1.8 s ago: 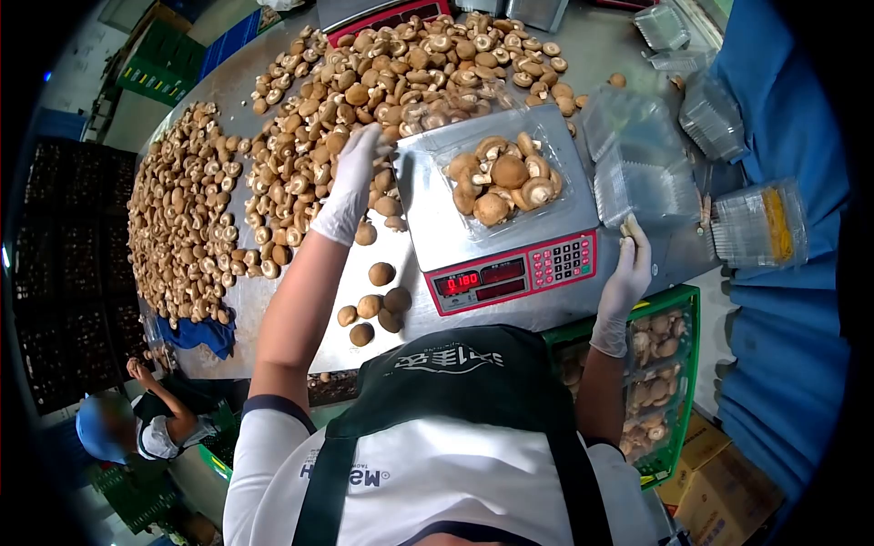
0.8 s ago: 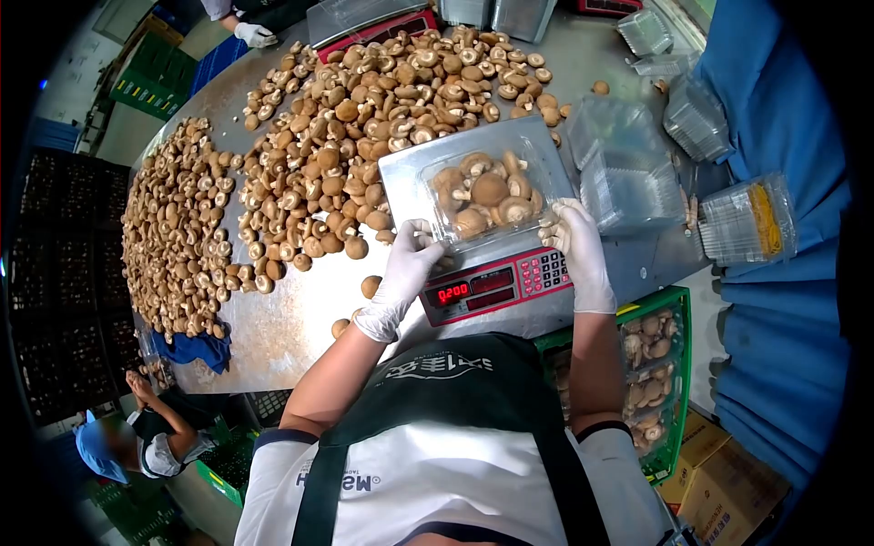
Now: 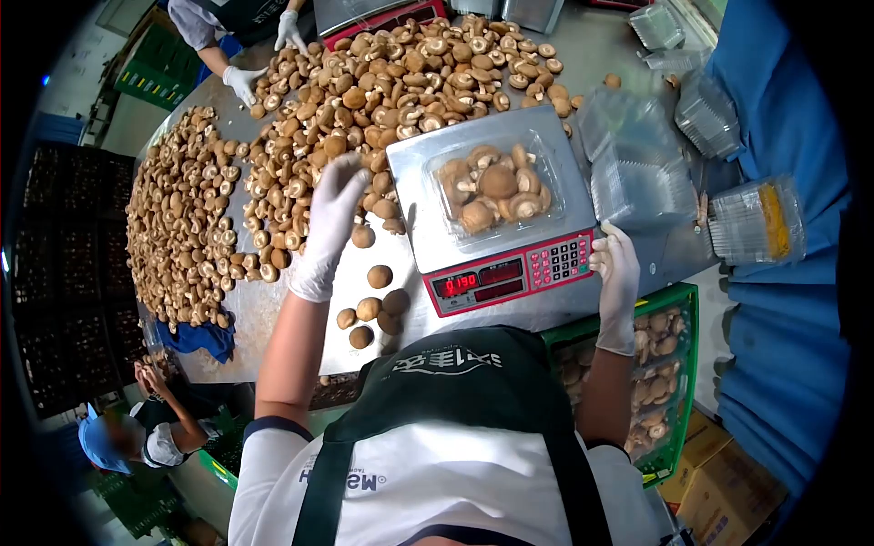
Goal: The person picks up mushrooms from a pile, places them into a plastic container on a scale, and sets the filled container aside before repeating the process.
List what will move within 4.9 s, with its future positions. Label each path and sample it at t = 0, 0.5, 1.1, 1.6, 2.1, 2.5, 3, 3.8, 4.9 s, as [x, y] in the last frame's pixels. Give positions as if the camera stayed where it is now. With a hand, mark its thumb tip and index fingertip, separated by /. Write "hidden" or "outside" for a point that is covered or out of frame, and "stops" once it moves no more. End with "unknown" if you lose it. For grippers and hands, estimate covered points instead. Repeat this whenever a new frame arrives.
clear plastic clamshell container: [493, 188] [517, 216] [597, 427] hidden hidden hidden hidden hidden hidden
clear plastic clamshell container: hidden hidden hidden hidden [637, 175] [637, 175] [637, 183] [639, 174] [448, 263]
brown mushroom: [347, 318] [347, 318] [347, 318] [347, 318] [347, 318] [347, 318] [347, 318] [347, 318] [324, 305]
brown mushroom: [361, 337] [361, 337] [361, 337] [361, 337] [361, 337] [361, 337] [361, 337] [359, 336] [331, 327]
left hand: [366, 173]/[360, 160] [498, 197]/[481, 161] [500, 329]/[519, 304] [409, 321]/[407, 292] [344, 355]/[337, 341] [354, 346]/[347, 328] [339, 351]/[331, 337] [362, 339]/[327, 312] [303, 313]/[322, 302]
right hand: [613, 239]/[603, 223] [533, 274]/[542, 255] [603, 439]/[616, 439] [659, 236]/[669, 213] [663, 216]/[662, 213] [672, 214]/[672, 215] [679, 225]/[677, 223] [689, 197]/[685, 196] [381, 353]/[369, 349]

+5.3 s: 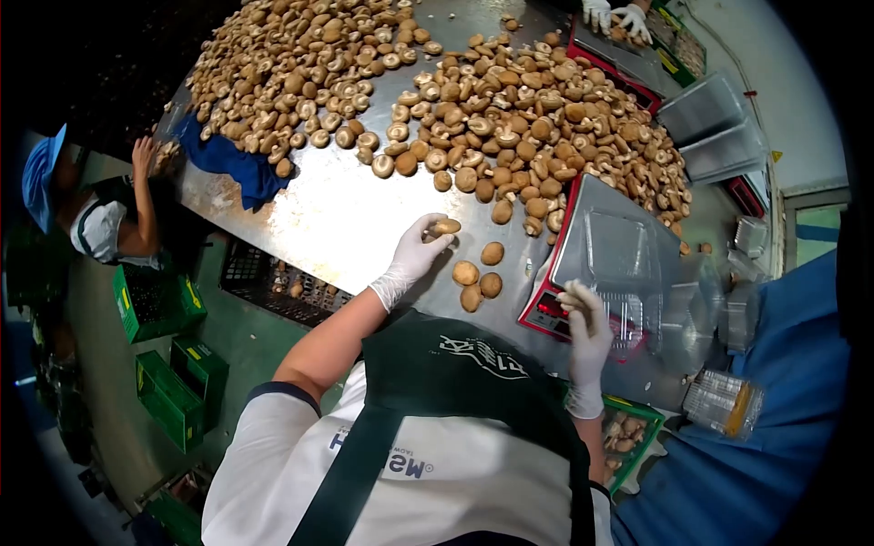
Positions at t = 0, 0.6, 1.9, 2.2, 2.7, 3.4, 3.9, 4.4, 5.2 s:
clear plastic clamshell container: [621, 293] [614, 266] [606, 273] stops
brown mushroom: [445, 227] [485, 242] [594, 262] [594, 262] [594, 262] [595, 257] [614, 267] [606, 274] [606, 274]
brown mushroom: [431, 259] [463, 254] hidden hidden hidden hidden hidden hidden hidden
bunch of four mushrooms: [479, 277] [479, 277] [479, 277] [479, 277] [479, 277] [479, 277] [479, 277] [479, 277] [451, 258]
left hand: [449, 238]/[446, 221] [486, 257]/[483, 229] [487, 294]/[493, 260] [487, 276]/[493, 244] [556, 198]/[562, 173] [517, 173]/[516, 139] [450, 240]/[447, 215] [456, 310]/[455, 252] [464, 238]/[475, 240]
right hand: [569, 309]/[572, 287] [620, 248]/[632, 225] [679, 324]/[687, 309] [682, 327]/[689, 312] [685, 341]/[690, 327] [604, 259]/[604, 247] [628, 266]/[626, 257] [519, 315]/[529, 278] [475, 257]/[497, 226]

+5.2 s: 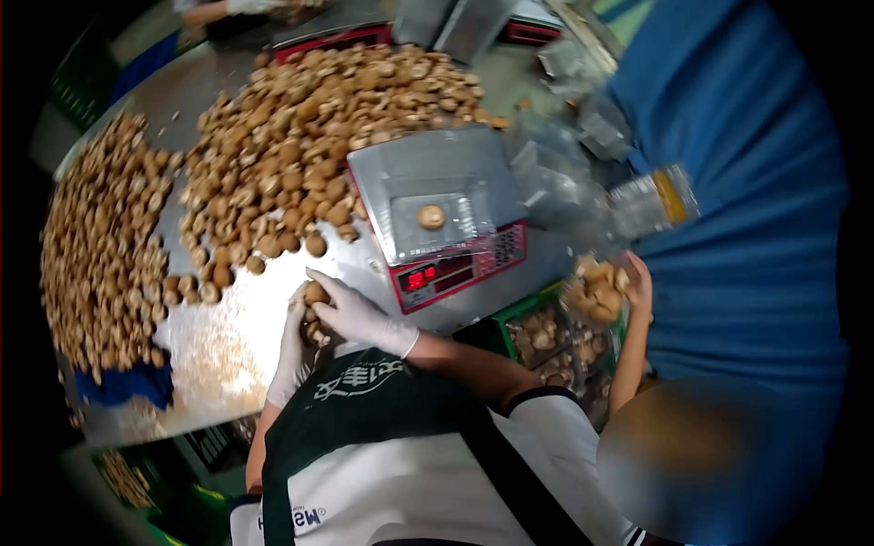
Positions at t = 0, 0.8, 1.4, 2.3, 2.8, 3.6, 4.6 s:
clear plastic clamshell container: [434, 216] [408, 209] [252, 273] [189, 312] [218, 333] [273, 328] [261, 329]
bunch of four mushrooms: [315, 311] [398, 210] [228, 300] [228, 300] [228, 300] hidden hidden
left hand: [296, 301]/[310, 290] [387, 208]/[376, 167] [223, 308]/[202, 282] [159, 366]/[138, 345] [185, 381]/[162, 357] [250, 369]/[231, 344] [250, 365]/[229, 345]
right hand: [315, 307]/[311, 267] [447, 226]/[454, 189] [608, 275]/[647, 268] [263, 424]/[242, 407] [218, 365]/[189, 341] [280, 329]/[276, 322] [275, 336]/[274, 329]

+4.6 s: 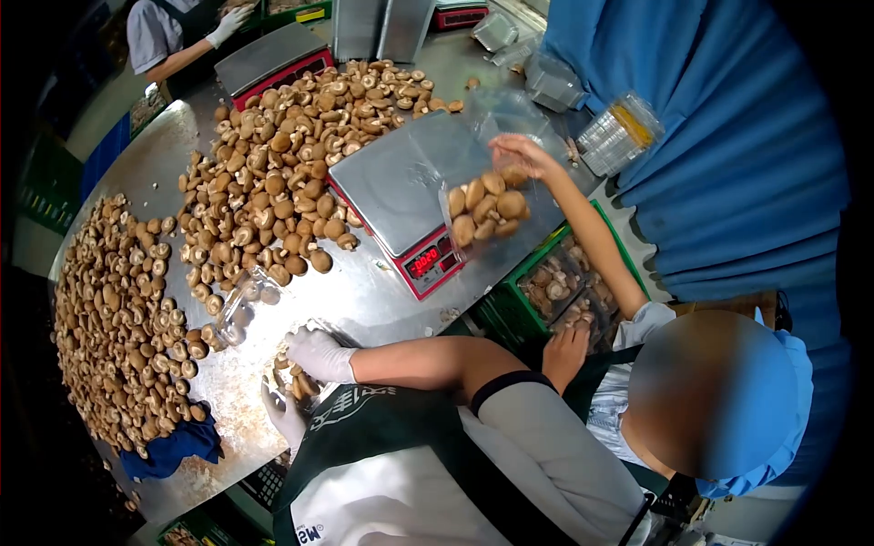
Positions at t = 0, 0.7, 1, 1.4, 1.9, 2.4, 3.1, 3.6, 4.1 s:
clear plastic clamshell container: [289, 358] [302, 360] [307, 361] stops
few brown mushrooms: hidden [297, 329] [423, 171] [463, 152] [467, 135] [528, 160] [432, 200] hidden hidden
brown mushroom: hidden [310, 365] [310, 365] [310, 365] [310, 365] [310, 365] [310, 365] [304, 368] [328, 223]
right hand: [305, 356]/[303, 349] [296, 339]/[288, 318] [418, 181]/[419, 158] [458, 159]/[468, 139] [462, 134]/[461, 115] [539, 159]/[541, 147] [422, 216]/[425, 185] [315, 382]/[307, 374] [323, 226]/[319, 198]

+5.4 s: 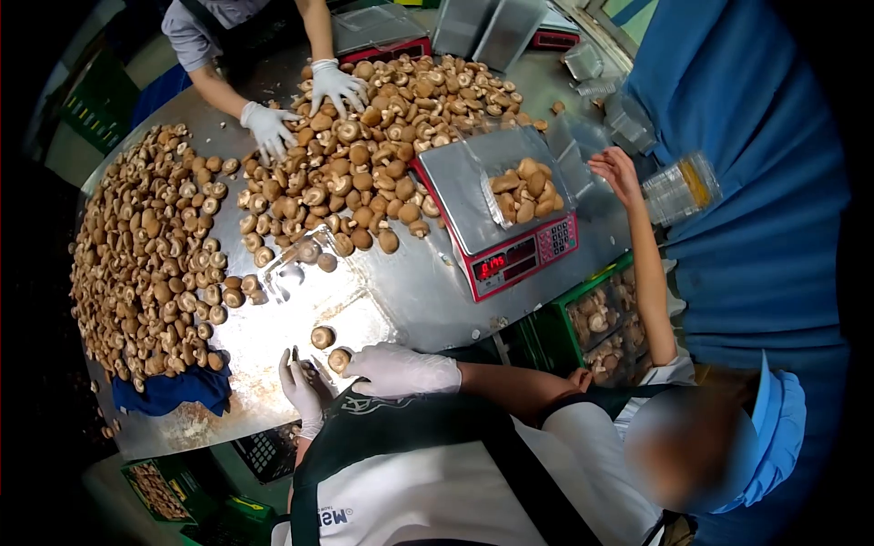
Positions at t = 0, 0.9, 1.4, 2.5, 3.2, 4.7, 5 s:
clear plastic clamshell container: [348, 334] [341, 333] [344, 335] [333, 317] [515, 191] stops
handful of mushrooms: hidden hidden hidden hidden hidden [244, 214] [285, 247]
small bunch of mushrooms: hidden hidden hidden hidden hidden [333, 178] [370, 175]
left hand: [292, 360]/[287, 346] [314, 367]/[301, 353] [320, 368]/[307, 352] [306, 363]/[289, 341] [345, 201]/[343, 175] [248, 215]/[232, 201] [278, 251]/[273, 232]
right hand: [358, 390]/[352, 376] [349, 287]/[340, 268] [344, 246]/[340, 243] [350, 275]/[344, 261] [556, 150]/[555, 131] [326, 193]/[339, 165] [363, 193]/[376, 155]

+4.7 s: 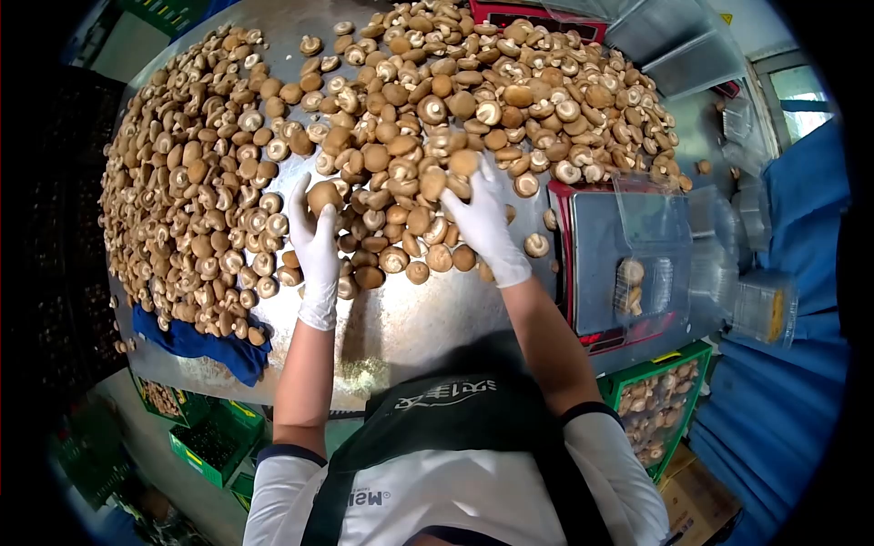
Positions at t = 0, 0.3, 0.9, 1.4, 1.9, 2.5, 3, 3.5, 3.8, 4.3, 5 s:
handful of mushrooms: [324, 201] [375, 265] [422, 306] [419, 306] [410, 305] [410, 304] [394, 331] [338, 370] [312, 388] [354, 303] [372, 309]
small bunch of mushrooms: [455, 175] [505, 193] hidden hidden hidden hidden hidden hidden hidden hidden hidden
pale-stemmed mushrooms: hidden hidden hidden hidden hidden [476, 183] [405, 322] hidden hidden hidden hidden
left hand: [330, 206]/[309, 177] [366, 275]/[360, 232] [417, 309]/[426, 287] [411, 302]/[417, 281] [394, 289]/[413, 278] [404, 296]/[423, 271] [398, 333]/[406, 312] [325, 438]/[321, 428] [324, 394]/[320, 371] [368, 300]/[343, 273] [383, 309]/[361, 270]
right hand: [441, 193]/[466, 158] [489, 212]/[520, 169] [470, 212]/[472, 182] [497, 179]/[501, 174] [428, 257]/[421, 242] [477, 194]/[483, 165] [406, 335]/[395, 310] [465, 240]/[460, 220] [416, 229]/[403, 205] [518, 126]/[520, 108] [504, 150]/[518, 135]

